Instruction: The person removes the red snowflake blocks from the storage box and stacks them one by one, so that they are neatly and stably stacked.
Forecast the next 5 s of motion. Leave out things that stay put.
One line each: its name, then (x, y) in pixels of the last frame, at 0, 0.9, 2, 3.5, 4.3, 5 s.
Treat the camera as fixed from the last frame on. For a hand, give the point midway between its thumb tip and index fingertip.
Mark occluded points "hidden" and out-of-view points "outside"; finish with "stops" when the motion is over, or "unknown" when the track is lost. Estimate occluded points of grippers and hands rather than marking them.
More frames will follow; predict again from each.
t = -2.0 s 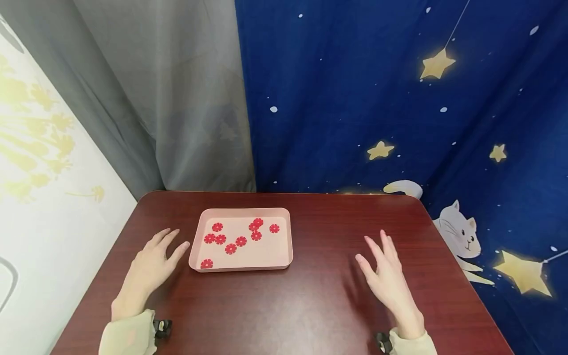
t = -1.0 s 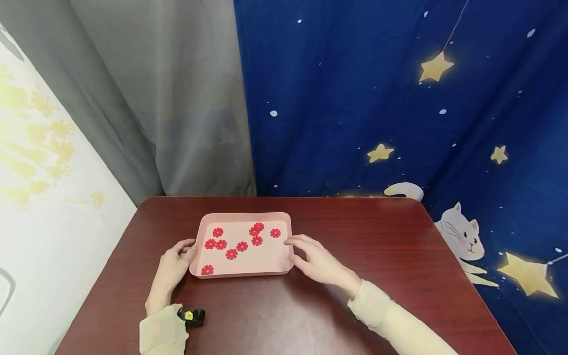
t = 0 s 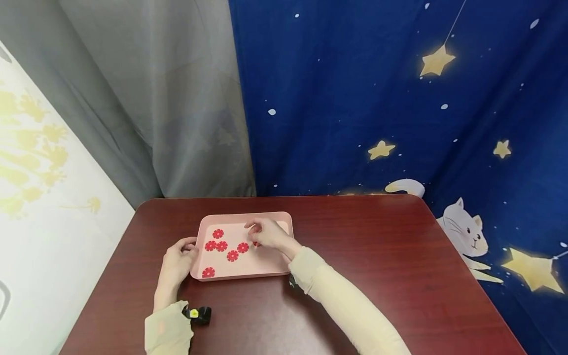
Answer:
red snowflake block: (243, 248) (243, 248) (244, 230) (345, 242) stops
right hand: (242, 235) (237, 248) (245, 235) (346, 246) (348, 239) (338, 229)

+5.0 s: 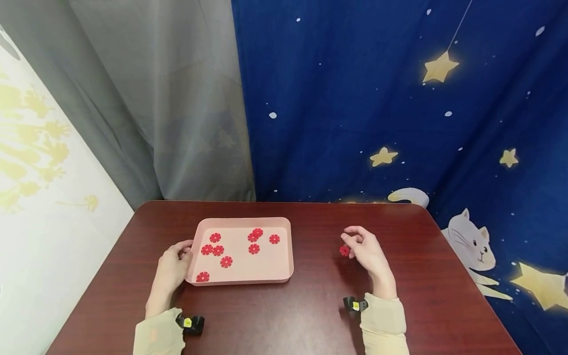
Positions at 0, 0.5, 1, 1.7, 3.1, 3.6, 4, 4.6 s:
red snowflake block: (257, 233) (257, 233) (257, 233) (257, 233) (248, 221) (302, 228) (349, 234) (350, 249)
right hand: (338, 235) (305, 232) (267, 223) (251, 233) (247, 221) (302, 229) (348, 237) (349, 249)

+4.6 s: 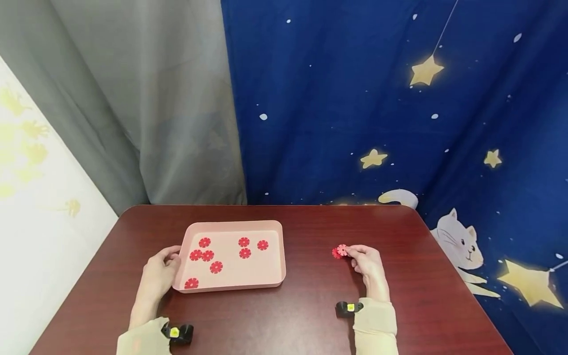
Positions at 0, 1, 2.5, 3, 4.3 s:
right hand: (341, 251) (337, 251) (286, 242) (237, 249) (233, 243)

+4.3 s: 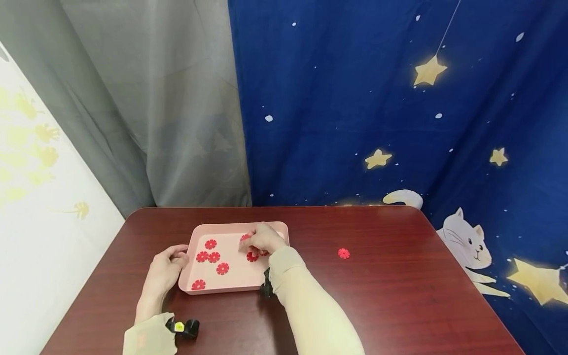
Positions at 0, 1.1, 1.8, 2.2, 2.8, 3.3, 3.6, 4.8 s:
red snowflake block: (246, 239) (322, 234) (350, 249) (346, 250) stops
right hand: (239, 244) (319, 238) (348, 251) (345, 255) (345, 256) (347, 255) (347, 253) (293, 244)

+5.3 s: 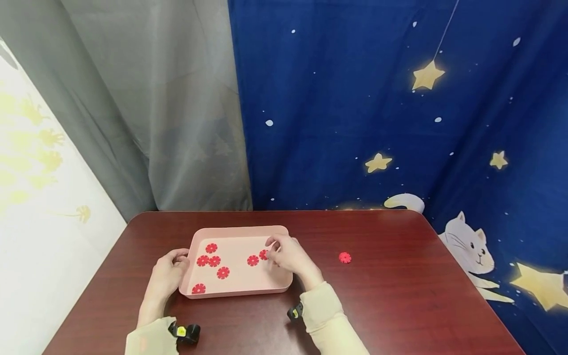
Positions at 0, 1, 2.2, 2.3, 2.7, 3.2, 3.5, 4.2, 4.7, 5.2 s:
red snowflake block: (211, 248) (211, 248) (210, 244) (210, 238) (228, 224) (280, 231) (302, 235) (352, 248) (347, 255) (345, 257)
right hand: (262, 251) (208, 245) (209, 248) (209, 244) (226, 226) (278, 233) (301, 238) (350, 252) (347, 261) (346, 261)

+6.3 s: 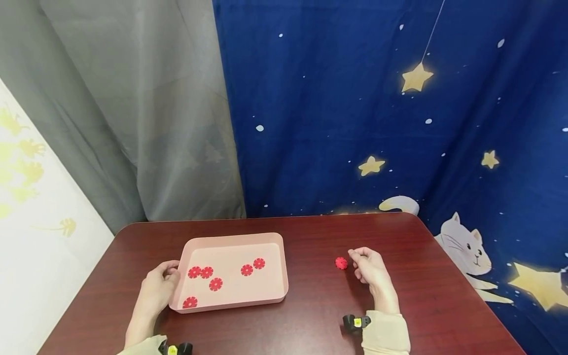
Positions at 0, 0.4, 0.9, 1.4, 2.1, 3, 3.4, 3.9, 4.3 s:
red snowflake block: (259, 263) (259, 263) (259, 263) (259, 263) (257, 265) (250, 235) (275, 203) (320, 208) (343, 236)
right hand: (346, 255) (333, 246) (279, 249) (254, 253) (256, 268) (249, 236) (275, 204) (322, 209) (341, 236)

